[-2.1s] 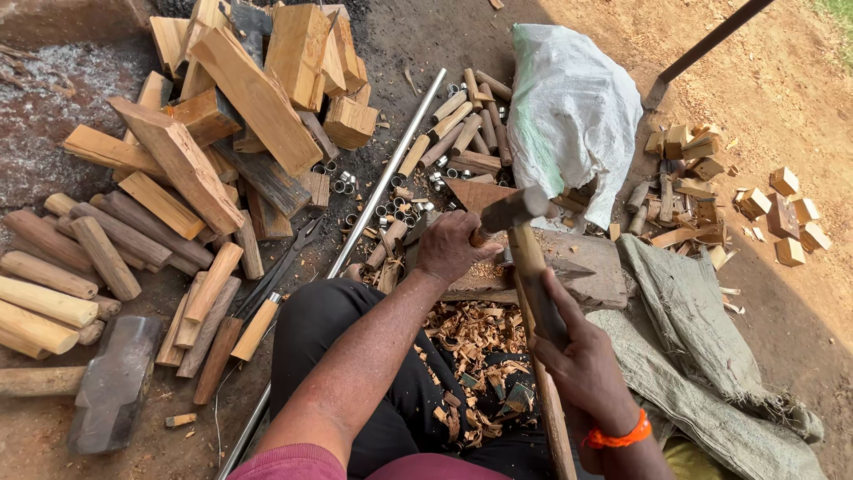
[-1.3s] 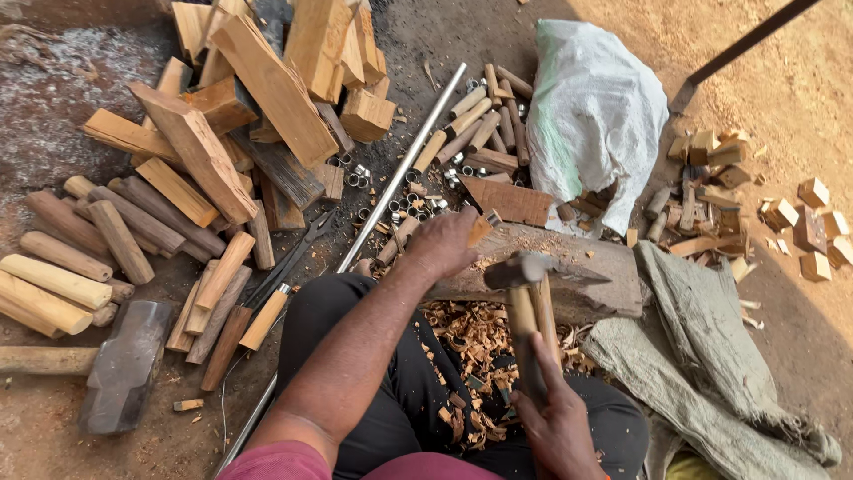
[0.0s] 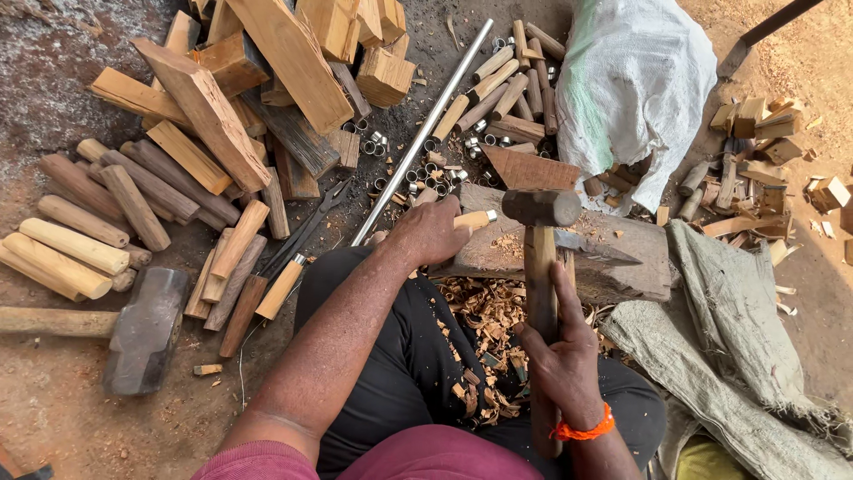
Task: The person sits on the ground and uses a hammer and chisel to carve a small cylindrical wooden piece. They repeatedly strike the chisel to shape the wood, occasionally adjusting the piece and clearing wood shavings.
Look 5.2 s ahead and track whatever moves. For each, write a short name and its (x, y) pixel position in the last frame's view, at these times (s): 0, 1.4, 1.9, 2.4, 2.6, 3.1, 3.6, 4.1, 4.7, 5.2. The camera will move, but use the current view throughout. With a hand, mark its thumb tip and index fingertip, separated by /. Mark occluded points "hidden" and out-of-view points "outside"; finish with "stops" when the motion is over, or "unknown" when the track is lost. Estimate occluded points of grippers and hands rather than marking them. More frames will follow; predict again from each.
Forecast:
short club hammer with wooden handle: (540, 273) (523, 268) (540, 262) (538, 259) (527, 264) (530, 263) (511, 261) (507, 264) (554, 286) (558, 286)
light wooden tool handle with metal ferrule: (471, 221) (470, 225) (468, 222) (468, 223) (466, 223) (459, 226) (455, 227) (447, 229) (483, 222) (482, 204)
left hand: (465, 233)/(452, 222) (466, 221)/(450, 234) (473, 226)/(450, 238) (463, 220)/(451, 234) (461, 211)/(449, 235) (452, 205)/(445, 219) (476, 210)/(447, 224) (469, 214)/(449, 233) (496, 247)/(498, 205) (483, 233)/(490, 202)
right hand: (520, 326)/(558, 262) (514, 316)/(535, 256) (512, 309)/(549, 251) (514, 307)/(554, 251) (509, 311)/(542, 253) (508, 303)/(544, 248) (498, 302)/(524, 243) (499, 304)/(521, 240) (552, 345)/(582, 277) (544, 346)/(580, 277)

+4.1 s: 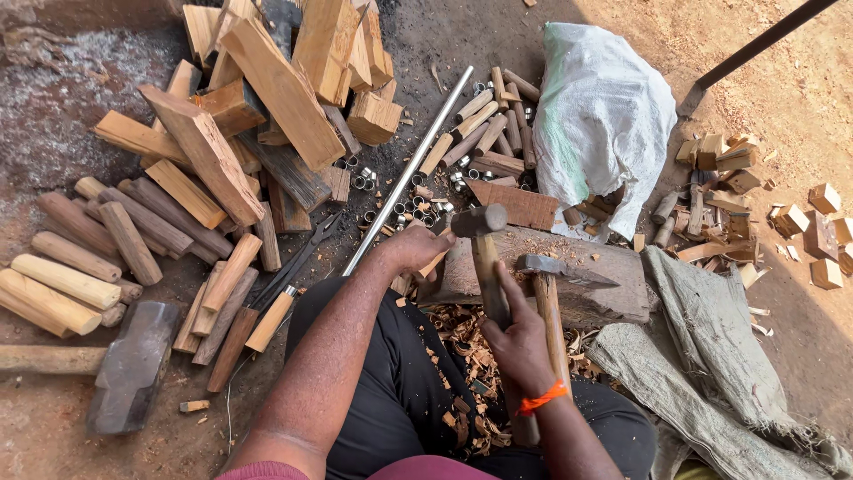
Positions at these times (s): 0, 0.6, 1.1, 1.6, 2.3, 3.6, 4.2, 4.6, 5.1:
short club hammer with wooden handle: (490, 283) (533, 300) (539, 301) (510, 336) (509, 330) (513, 313) (509, 319) stops
light wooden tool handle with metal ferrule: (436, 253) (468, 245) (467, 228) (449, 250) (437, 239) (200, 340) (177, 398) (185, 420) (199, 435)
left hand: (456, 238)/(438, 257) (481, 268)/(482, 228) (468, 255)/(474, 226) (455, 211)/(466, 249) (449, 205)/(456, 198) (213, 281)/(212, 290) (205, 415)/(174, 394) (208, 439)/(182, 420) (173, 423)/(174, 391)
right hand: (485, 322)/(502, 259) (535, 357)/(558, 290) (529, 360)/(559, 292) (499, 372)/(525, 312) (499, 367)/(524, 315) (506, 357)/(533, 308) (502, 358)/(528, 307) stops

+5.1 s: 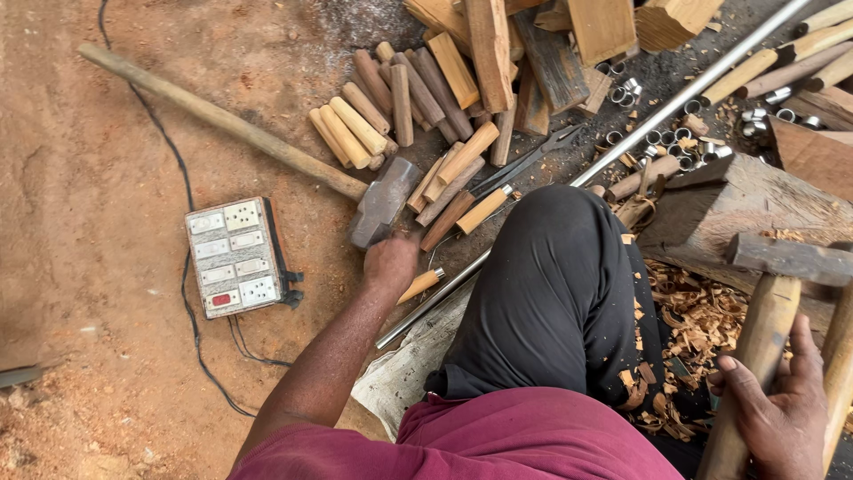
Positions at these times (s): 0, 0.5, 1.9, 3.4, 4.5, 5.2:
short club hammer with wooden handle: (768, 325) (764, 333) (753, 343) (843, 437) (837, 454) (852, 445)
dark brown wooden handle piece: (446, 220) (446, 220) (674, 166) (838, 165) (687, 182) (791, 205)
left hand: (404, 258)/(412, 237) (439, 226)/(438, 223) (669, 155)/(664, 155) outside (688, 154)/(679, 153) (761, 222)/(775, 204)
right hand: (727, 359)/(803, 320) (727, 367)/(804, 331) (707, 371)/(789, 332) (784, 479)/outside outside (818, 475)/outside

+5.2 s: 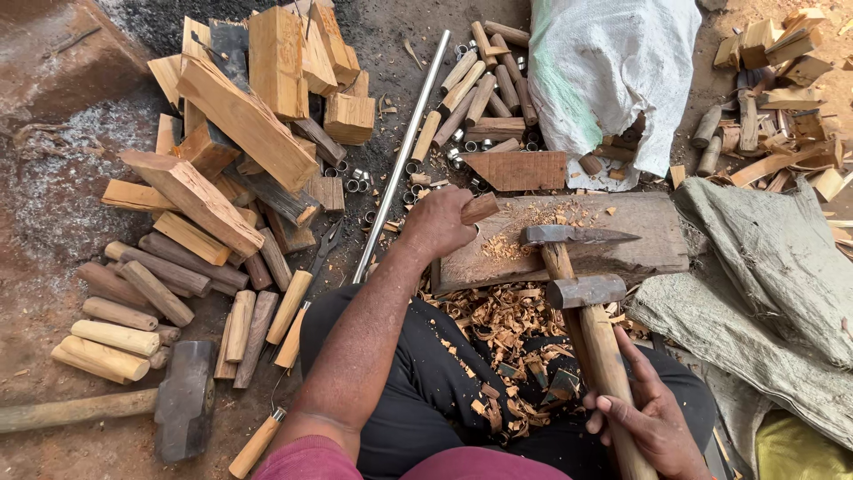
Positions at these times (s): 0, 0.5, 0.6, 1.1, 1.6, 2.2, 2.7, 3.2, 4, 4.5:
short club hammer with wooden handle: (604, 353) (603, 353) (602, 351) (603, 352) (609, 356) (598, 362) (549, 284) hidden (732, 313) (691, 294)
dark brown wooden handle piece: (476, 209) (478, 196) (478, 197) (476, 198) (480, 199) (486, 205) (481, 203) (484, 206) (462, 182) (451, 194)
left hand: (467, 234)/(465, 217) (492, 221)/(495, 196) (492, 223)/(495, 198) (489, 224)/(494, 201) (492, 226)/(495, 196) (494, 231)/(495, 197) (496, 231)/(495, 203) (496, 232)/(496, 199) (477, 210)/(470, 181) (461, 223)/(459, 199)
right hand: (600, 395)/(619, 333) (602, 390)/(621, 329) (603, 390)/(621, 330) (603, 390)/(620, 329) (604, 390)/(622, 331) (581, 398)/(612, 321) (555, 302)/(543, 229) (784, 393)/outside (692, 289)/(738, 233) outside

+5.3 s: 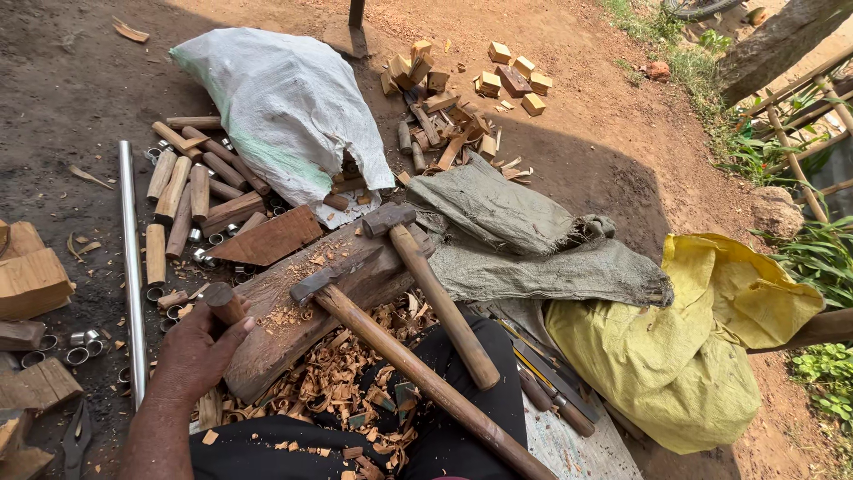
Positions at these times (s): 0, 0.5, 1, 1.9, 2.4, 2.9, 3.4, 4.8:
short club hammer with wooden handle: (428, 283) (428, 283) (428, 283) (437, 284) (454, 286) (336, 335) (354, 315) (288, 351)
dark brown wooden handle piece: (225, 305) (227, 312) (230, 288) (277, 299) (273, 297) (279, 289) (273, 295) (255, 311)
left hand: (250, 325)/(233, 313) (249, 334)/(237, 308) (222, 311)/(195, 296) (297, 301)/(275, 295) (299, 292)/(275, 301) (300, 284)/(275, 291) (294, 289)/(271, 287) (279, 303)/(260, 301)
right hand: outside/(518, 479) outside/(511, 465) (515, 476)/(497, 421) (442, 298)/(446, 245) (451, 358)/(495, 247) (388, 392)/(398, 285) (397, 391)/(421, 280) (363, 395)/(309, 327)

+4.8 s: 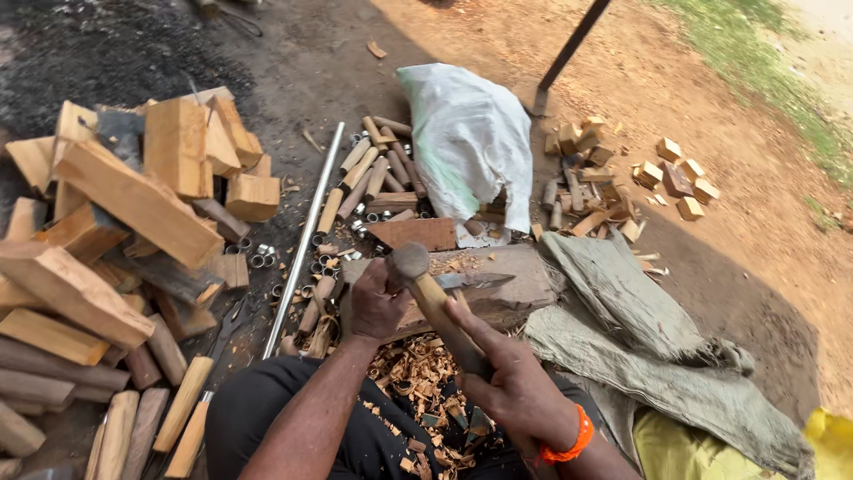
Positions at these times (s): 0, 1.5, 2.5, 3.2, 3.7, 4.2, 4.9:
short club hammer with wooden handle: (443, 313) (559, 318) stops
dark brown wooden handle piece: (395, 277) (383, 274) (370, 280) (381, 268) (366, 279) (367, 280) (363, 269)
long-handled adze with chisel blade: (460, 287) (460, 287) (460, 287) (493, 382) (446, 368) (426, 370) (434, 340)
small metal ferrule ring: hidden hidden hidden (395, 291) (375, 303) (372, 304) (370, 297)
left hand: (413, 280)/(402, 271) (400, 289)/(384, 276) (389, 298)/(376, 287) (384, 278)/(377, 252) (363, 222)/(367, 234) (372, 229)/(369, 237) (365, 221)/(368, 228)
right hand: (469, 382)/(452, 305) (416, 422)/(417, 390) (393, 405)/(395, 389) (502, 379)/(490, 348) (456, 405)/(451, 335) (444, 406)/(429, 330) (450, 389)/(452, 314)

